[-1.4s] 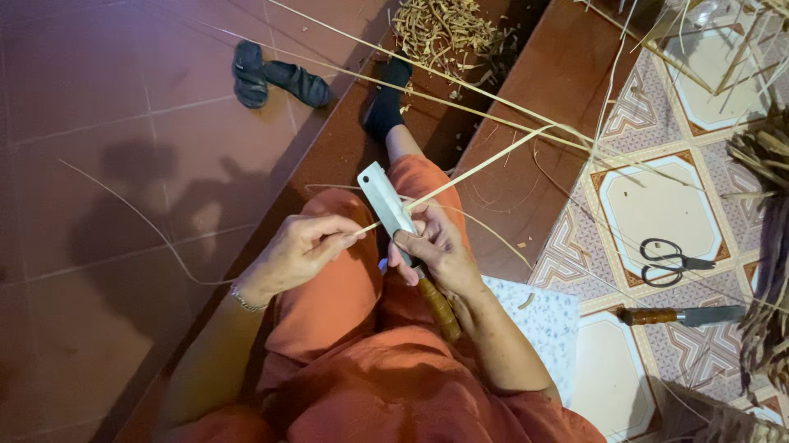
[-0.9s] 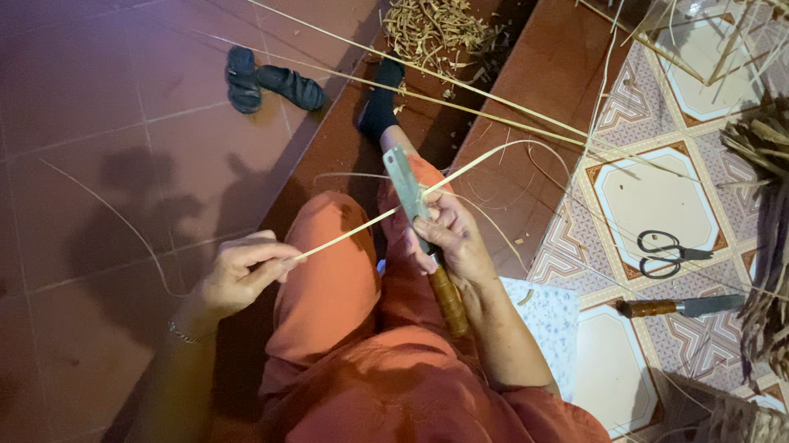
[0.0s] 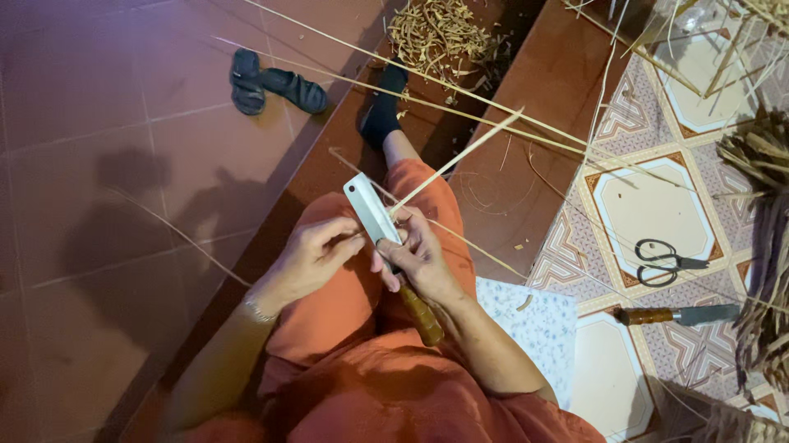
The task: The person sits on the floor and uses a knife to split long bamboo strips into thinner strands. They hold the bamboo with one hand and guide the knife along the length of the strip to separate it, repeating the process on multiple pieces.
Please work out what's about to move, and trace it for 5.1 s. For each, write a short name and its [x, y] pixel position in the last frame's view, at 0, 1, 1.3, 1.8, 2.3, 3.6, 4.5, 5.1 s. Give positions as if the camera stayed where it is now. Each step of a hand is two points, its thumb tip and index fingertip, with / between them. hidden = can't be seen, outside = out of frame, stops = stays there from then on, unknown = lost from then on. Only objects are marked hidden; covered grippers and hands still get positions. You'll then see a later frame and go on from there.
square-tipped knife with wooden handle: [393, 257] [450, 223] [423, 230] [412, 247] [436, 236] [491, 237] [437, 236] [478, 236]
long thin bamboo strip: [394, 210] [340, 239] [357, 237] [374, 235] [346, 248] [318, 208] [282, 174] [392, 43]
left hand: [356, 244]/[359, 233] [286, 268]/[296, 264] [322, 258]/[329, 243] [364, 246]/[376, 238] [331, 259]/[342, 253] [313, 217]/[318, 208] [262, 177]/[273, 173] [376, 86]/[398, 79]
right hand: [382, 243]/[386, 221] [444, 209]/[449, 185] [416, 219]/[422, 197] [407, 240]/[406, 220] [434, 223]/[437, 215] [494, 210]/[495, 160] [434, 217]/[426, 170] [502, 192]/[485, 157]

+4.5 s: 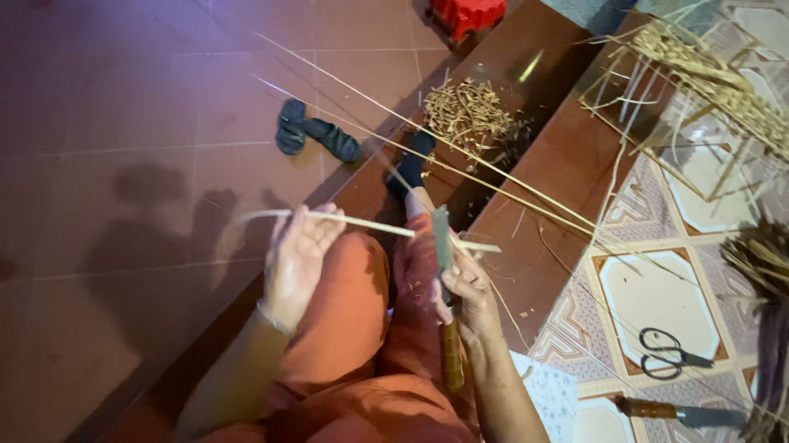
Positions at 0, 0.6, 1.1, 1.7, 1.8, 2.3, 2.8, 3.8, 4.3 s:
square-tipped knife with wooden handle: [448, 295] [486, 302] [431, 287] [346, 246] [330, 245] [343, 215] [355, 211] [343, 250] [368, 237]
long thin bamboo strip: [314, 215] [435, 124] [375, 174] [349, 177] [342, 178] [355, 157] [362, 158] [363, 190] [375, 191]
left hand: [296, 215]/[307, 213] [416, 155]/[435, 153] [348, 214]/[356, 208] [289, 229]/[294, 224] [280, 231]/[287, 223] [238, 263]/[246, 255] [190, 324]/[196, 313] [259, 285]/[268, 281] [219, 322]/[230, 314]
right hand: [447, 276]/[446, 232] [514, 264]/[501, 229] [429, 268]/[408, 222] [334, 229]/[321, 194] [318, 229]/[305, 202] [335, 198]/[329, 180] [343, 189]/[340, 177] [335, 234]/[330, 222] [363, 221]/[358, 204]

